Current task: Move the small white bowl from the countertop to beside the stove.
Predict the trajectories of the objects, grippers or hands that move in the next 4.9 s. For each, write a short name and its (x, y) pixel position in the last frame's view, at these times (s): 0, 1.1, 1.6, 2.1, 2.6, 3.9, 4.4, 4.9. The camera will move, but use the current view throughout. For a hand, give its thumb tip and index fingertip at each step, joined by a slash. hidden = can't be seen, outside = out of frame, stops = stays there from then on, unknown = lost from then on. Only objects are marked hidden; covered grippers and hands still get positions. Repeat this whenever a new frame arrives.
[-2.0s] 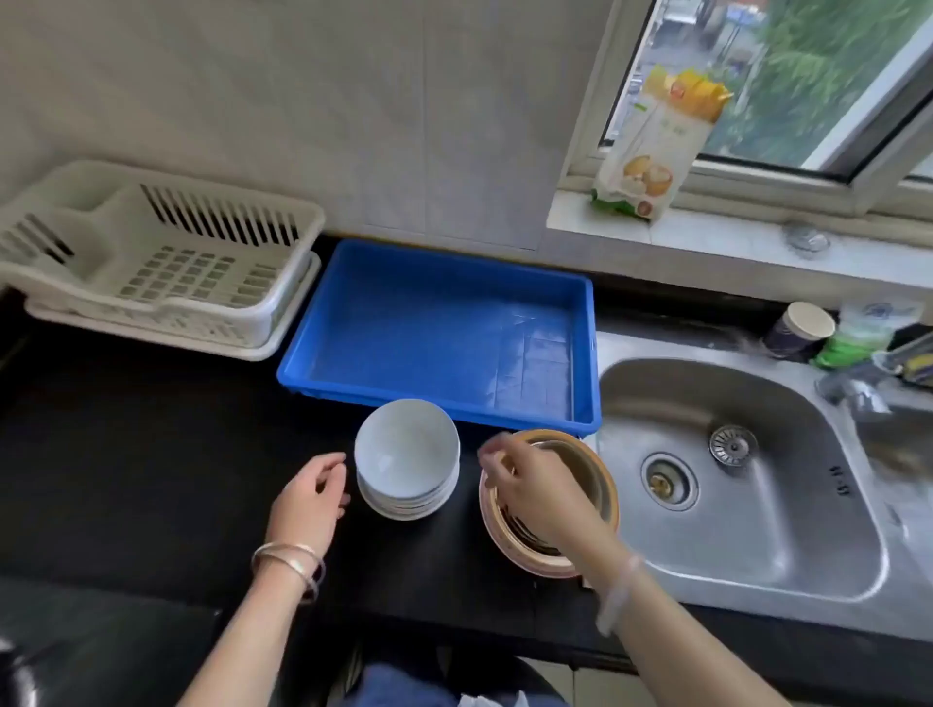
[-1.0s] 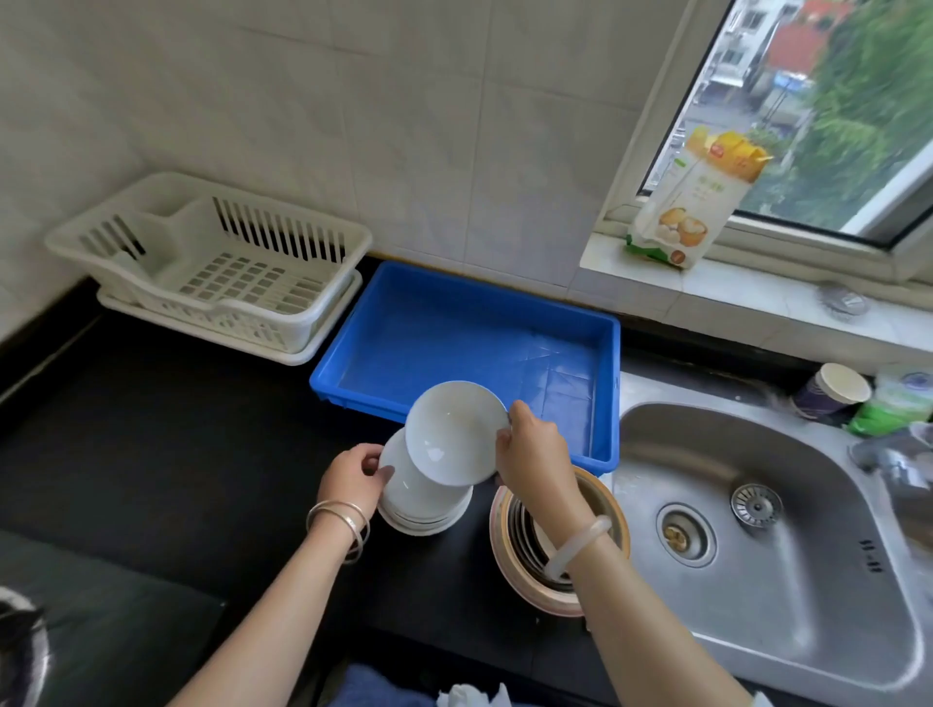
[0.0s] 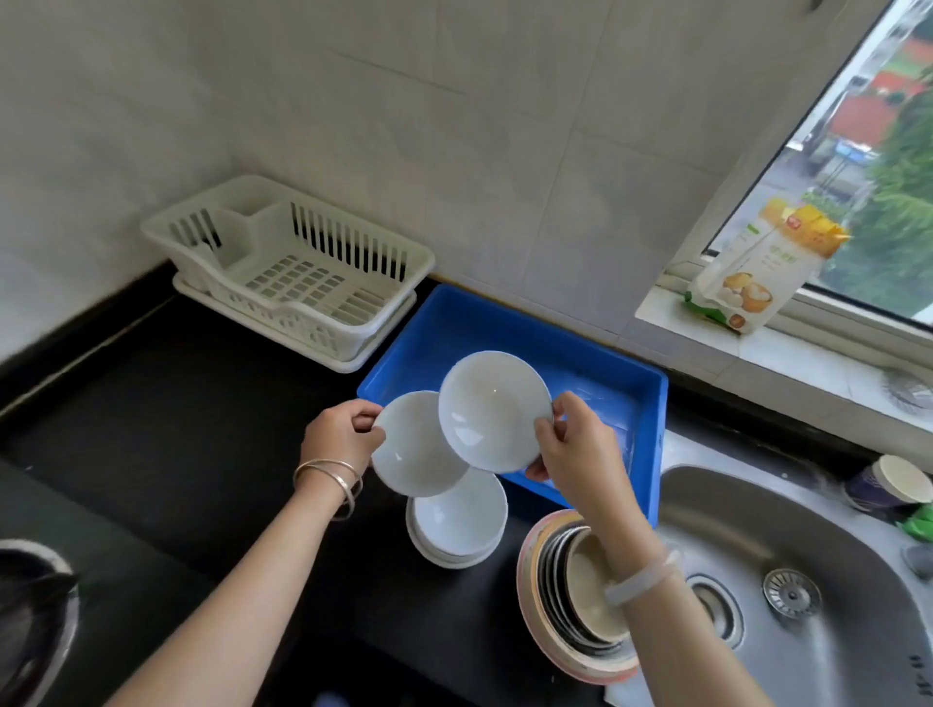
small white bowl: (494, 411) (202, 359) (205, 359) (177, 334) (147, 314) stops
small white bowl: (415, 445) (116, 411) (111, 399) (88, 375) (74, 363) stops
left hand: (377, 431)/(388, 414) (85, 438)/(71, 430) (91, 429)/(75, 427) (88, 402)/(69, 401) (68, 387)/(64, 394) (306, 437)/(316, 429) (418, 496)/(417, 475) (409, 493)/(417, 479)
right hand: (546, 420)/(549, 430) (241, 367)/(235, 363) (220, 374)/(243, 362) (192, 353)/(217, 338) (165, 328)/(187, 321) (367, 400)/(353, 402) (491, 501)/(496, 491) (512, 484)/(516, 483)

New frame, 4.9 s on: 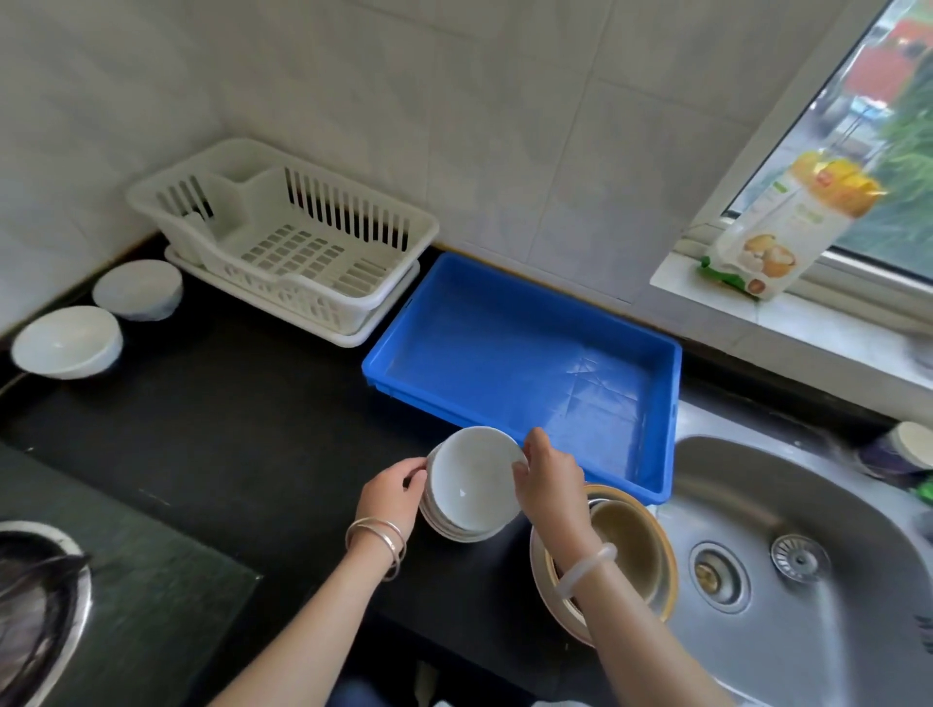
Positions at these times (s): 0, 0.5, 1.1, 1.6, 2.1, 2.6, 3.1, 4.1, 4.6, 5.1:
small white bowl: (478, 478) (524, 464) (523, 427) (352, 369) (234, 346) (228, 341) (223, 339) (191, 319) stops
small white bowl: hidden (459, 486) (444, 445) (268, 416) (145, 400) (139, 387) (141, 389) (130, 381) stops
left hand: (419, 469)/(427, 455) (423, 467)/(431, 453) (408, 430)/(413, 417) (222, 430)/(218, 413) (110, 427)/(99, 417) (114, 417)/(96, 408) (127, 420)/(118, 417) (126, 416)/(116, 412) (258, 423)/(265, 414) (425, 487)/(425, 466)
right hand: (525, 458)/(529, 457) (563, 459)/(564, 445) (562, 429)/(563, 409) (396, 370)/(397, 354) (275, 352)/(281, 336) (266, 348)/(271, 334) (254, 350)/(268, 342) (224, 324)/(241, 326) (304, 353)/(290, 360) (503, 465)/(510, 458)

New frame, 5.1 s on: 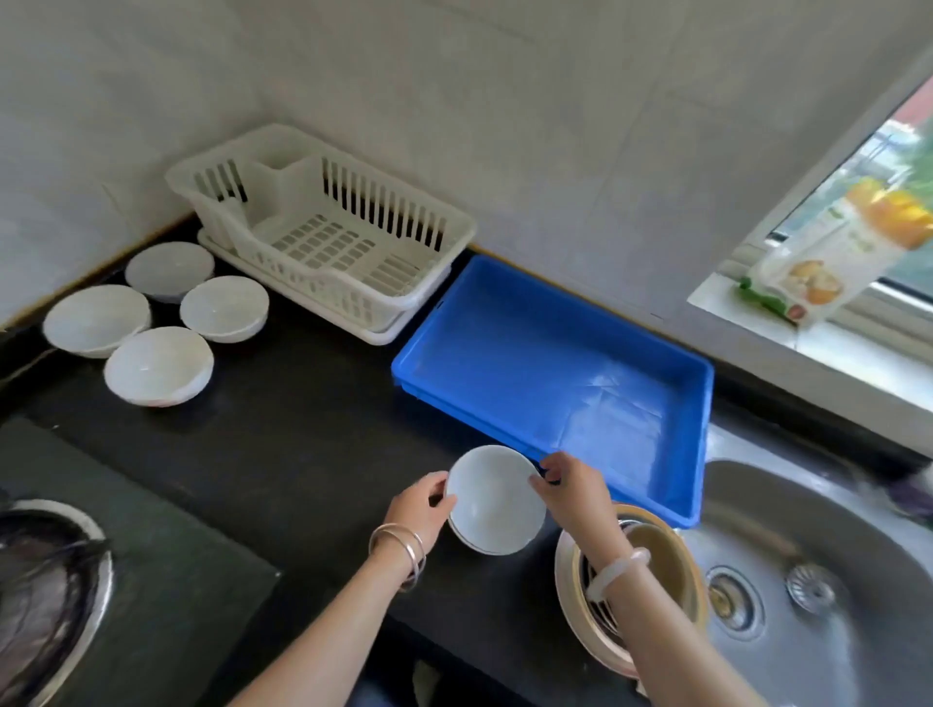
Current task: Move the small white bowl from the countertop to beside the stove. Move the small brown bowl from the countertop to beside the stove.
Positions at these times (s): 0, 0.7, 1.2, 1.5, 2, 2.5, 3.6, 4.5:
small white bowl: (496, 499) (500, 494) (524, 451) (462, 418) (337, 363) (318, 369) (291, 348) (287, 347)
wider white bowl: hidden (453, 514) (463, 491) (377, 452) (236, 426) (229, 423) (227, 419) (221, 415)
left hand: (451, 494)/(451, 472) (450, 508)/(450, 488) (429, 498)/(428, 480) (339, 471)/(330, 454) (193, 456)/(190, 448) (187, 455)/(182, 444) (188, 452)/(183, 446) (498, 502)/(503, 489)
right hand: (532, 477)/(538, 471) (552, 477)/(554, 478) (568, 456)/(567, 438) (501, 425)/(500, 409) (367, 372)/(373, 360) (346, 376)/(355, 359) (322, 360)/(327, 353) (588, 455)/(578, 457)

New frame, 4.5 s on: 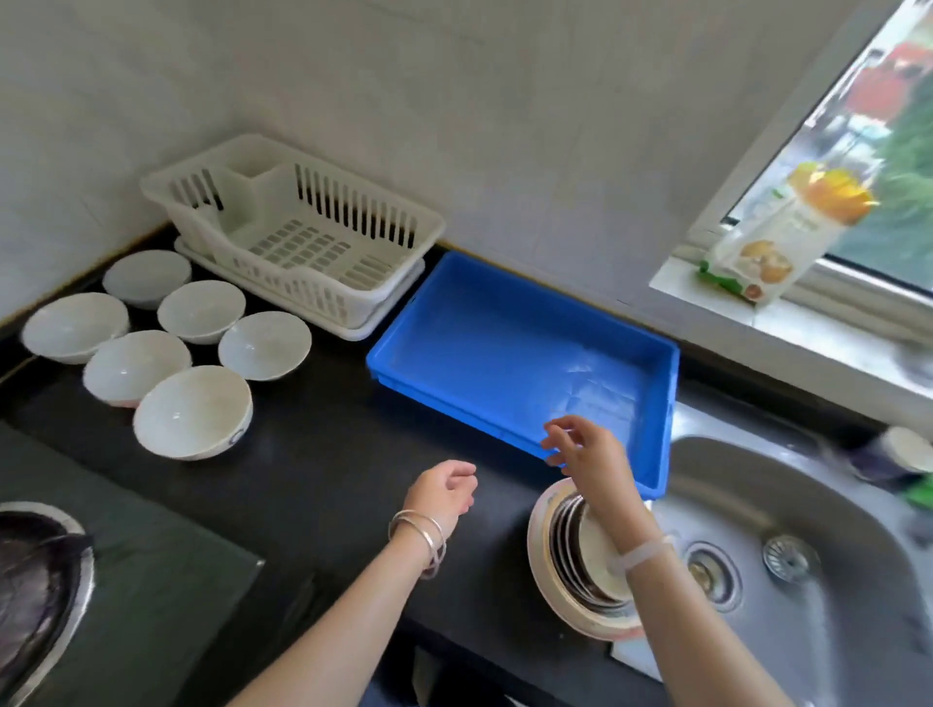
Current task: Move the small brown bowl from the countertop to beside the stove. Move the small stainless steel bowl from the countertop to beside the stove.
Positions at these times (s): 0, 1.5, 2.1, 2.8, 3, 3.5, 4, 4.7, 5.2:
small brown bowl: (599, 552) (682, 545) (675, 495) (377, 409) (330, 402) (311, 393) stops
small brown bowl: hidden (601, 564) (578, 496) (308, 469) (270, 469) stops
left hand: (469, 479)/(474, 467) (582, 519)/(582, 520) (545, 465)/(546, 476) (263, 479)/(264, 483) (227, 485)/(229, 489) (226, 485)/(227, 486) (228, 482)/(231, 474) (326, 455)/(335, 447) (567, 519)/(562, 503)
right hand: (552, 430)/(543, 432) (691, 531)/(702, 543) (687, 490)/(692, 488) (424, 410)/(424, 410) (377, 405)/(377, 400) (352, 397)/(355, 389) (350, 393)/(353, 390) (469, 416)/(455, 418) (654, 541)/(648, 537)

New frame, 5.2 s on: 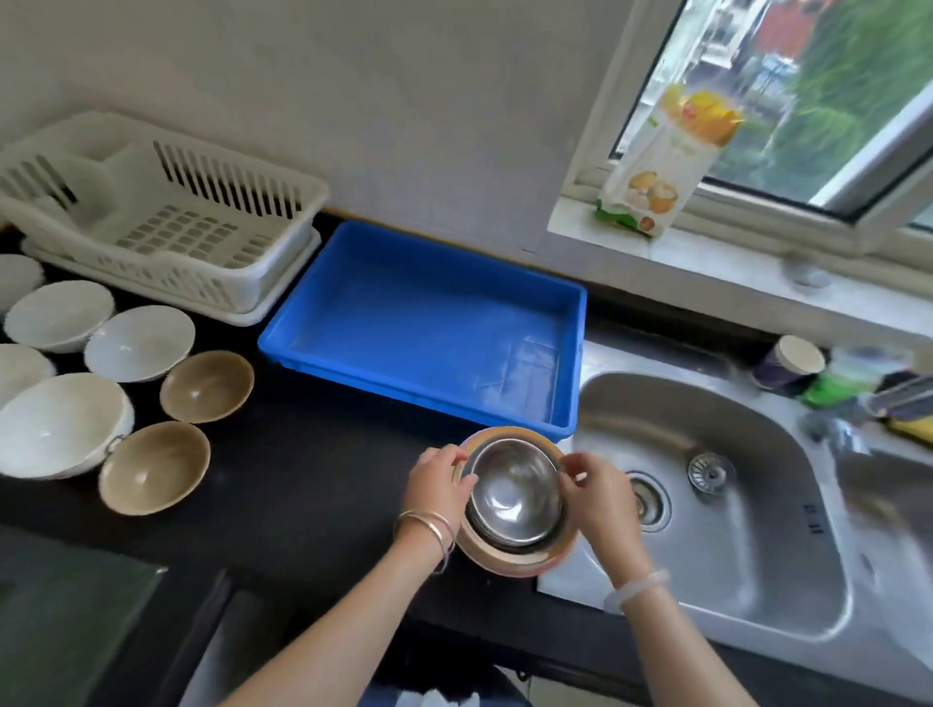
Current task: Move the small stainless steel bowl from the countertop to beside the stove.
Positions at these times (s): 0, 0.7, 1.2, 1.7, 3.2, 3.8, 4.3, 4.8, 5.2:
small stainless steel bowl: (513, 491) (538, 473) (559, 469) (522, 422) (283, 415) stops
small stainless steel bowl: hidden (496, 514) (507, 511) (457, 454) (244, 506) stops
left hand: (472, 469)/(469, 454) (474, 469)/(471, 451) (481, 464)/(483, 464) (416, 437)/(416, 431) (191, 525)/(188, 513) (181, 518)/(176, 499) (421, 454)/(419, 439) (478, 483)/(471, 454) (475, 488)/(470, 459)
right hand: (561, 476)/(557, 473) (580, 462)/(587, 470) (596, 464)/(602, 473) (564, 422)/(564, 421) (325, 409)/(329, 402) (345, 403)/(343, 399) (546, 452)/(550, 447) (539, 488)/(562, 472) (569, 473)/(568, 468)

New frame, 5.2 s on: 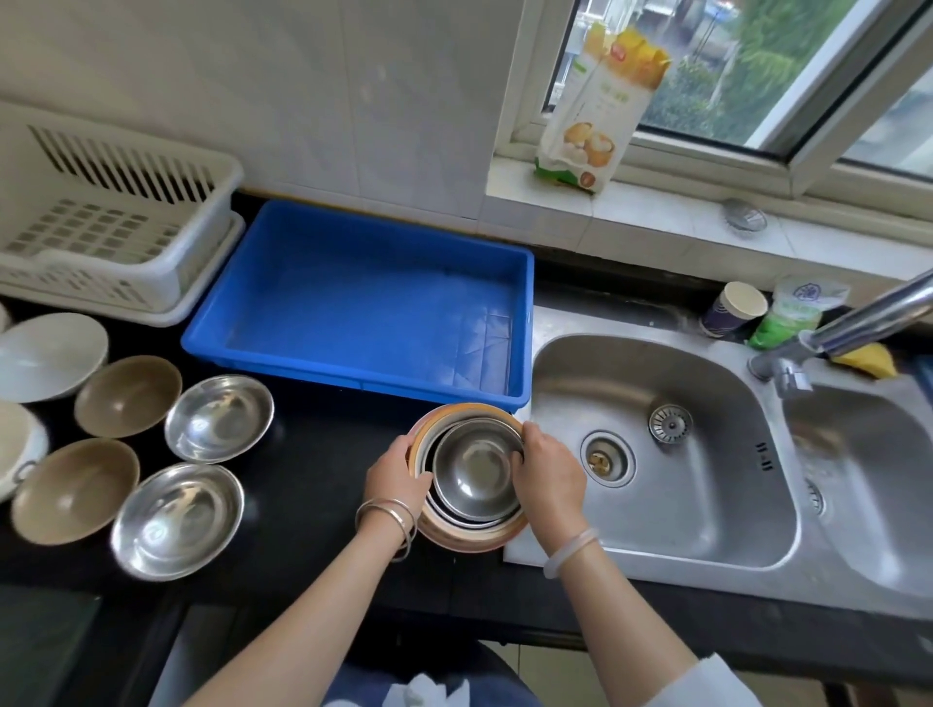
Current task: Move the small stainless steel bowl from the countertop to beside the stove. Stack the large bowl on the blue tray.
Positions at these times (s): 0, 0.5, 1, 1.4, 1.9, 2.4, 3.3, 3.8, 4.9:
small stainless steel bowl: (478, 468) (502, 440) (525, 437) (529, 419) (398, 393) (323, 427) stops
small stainless steel bowl: hidden (468, 493) (471, 483) (466, 461) (343, 486) (287, 541) (274, 539) stops
left hand: (430, 469)/(423, 441) (439, 470)/(424, 438) (430, 443)/(426, 425) (427, 413)/(432, 419) (286, 455)/(292, 443) (245, 508)/(257, 497) (247, 501)/(271, 471) (290, 467)/(303, 446) (400, 437)/(409, 435)
right hand: (524, 443)/(523, 438) (545, 421)/(549, 436) (567, 425)/(567, 443) (567, 413)/(561, 405) (441, 378)/(436, 374) (381, 413)/(377, 420) (361, 423)/(357, 412) (465, 400)/(455, 385) (535, 453)/(522, 460)

